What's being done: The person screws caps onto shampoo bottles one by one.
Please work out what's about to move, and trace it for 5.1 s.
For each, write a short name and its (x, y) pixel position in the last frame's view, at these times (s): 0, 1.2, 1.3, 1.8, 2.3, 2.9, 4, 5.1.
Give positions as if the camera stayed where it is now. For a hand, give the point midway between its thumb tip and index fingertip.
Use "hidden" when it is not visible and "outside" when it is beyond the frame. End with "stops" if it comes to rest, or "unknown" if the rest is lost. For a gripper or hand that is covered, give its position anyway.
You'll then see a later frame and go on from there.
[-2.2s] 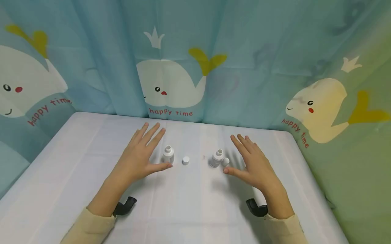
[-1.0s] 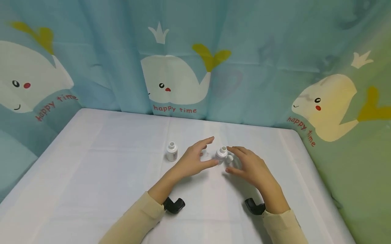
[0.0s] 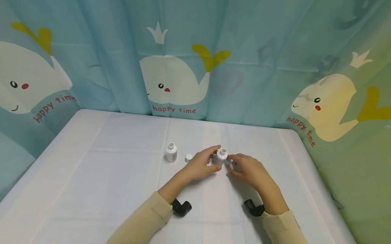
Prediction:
white shampoo bottle with blue logo: (221, 157) (207, 157) (201, 156) (199, 161) (199, 162) (200, 164) stops
small white screw cap: (230, 160) (233, 161) (233, 161) (225, 160) (221, 160) (217, 160) stops
left hand: (221, 157) (209, 160) (205, 157) (203, 164) (203, 164) (204, 167) stops
right hand: (229, 166) (230, 164) (229, 163) (225, 162) (223, 163) (220, 163) (217, 161) (217, 163)

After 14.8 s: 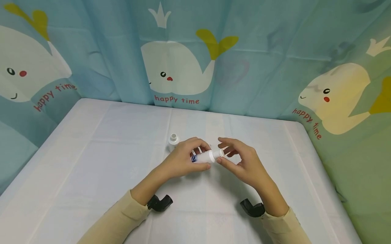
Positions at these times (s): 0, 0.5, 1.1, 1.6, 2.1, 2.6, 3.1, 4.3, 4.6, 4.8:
white shampoo bottle with blue logo: (204, 157) (204, 158) (206, 160) (205, 160) (211, 157) (226, 147) (234, 149) (237, 152) stops
small white screw cap: (219, 154) (218, 155) (221, 159) (221, 157) (225, 150) (232, 139) (237, 140) stops
left hand: (210, 160) (209, 161) (213, 162) (212, 161) (217, 156) (229, 144) (237, 145) (179, 130) (178, 137) (179, 141)
right hand: (217, 153) (216, 159) (217, 161) (217, 159) (224, 150) (232, 146) (239, 145) (191, 151) (187, 160) (188, 164)

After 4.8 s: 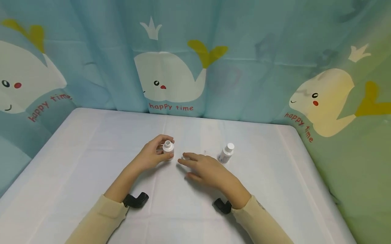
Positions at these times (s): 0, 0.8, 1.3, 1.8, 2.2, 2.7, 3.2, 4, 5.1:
white Dove shampoo bottle: (168, 149) (168, 150) (176, 151) (179, 159) (179, 161) stops
small white screw cap: (188, 160) (194, 167) (198, 159) (197, 155) (194, 158) (193, 158) (194, 160) stops
left hand: (173, 147) (170, 147) (181, 151) (187, 162) (188, 164) stops
right hand: (182, 170) (194, 170) (198, 161) (198, 156) (196, 159) (195, 158) (196, 161) (194, 161) (191, 163)

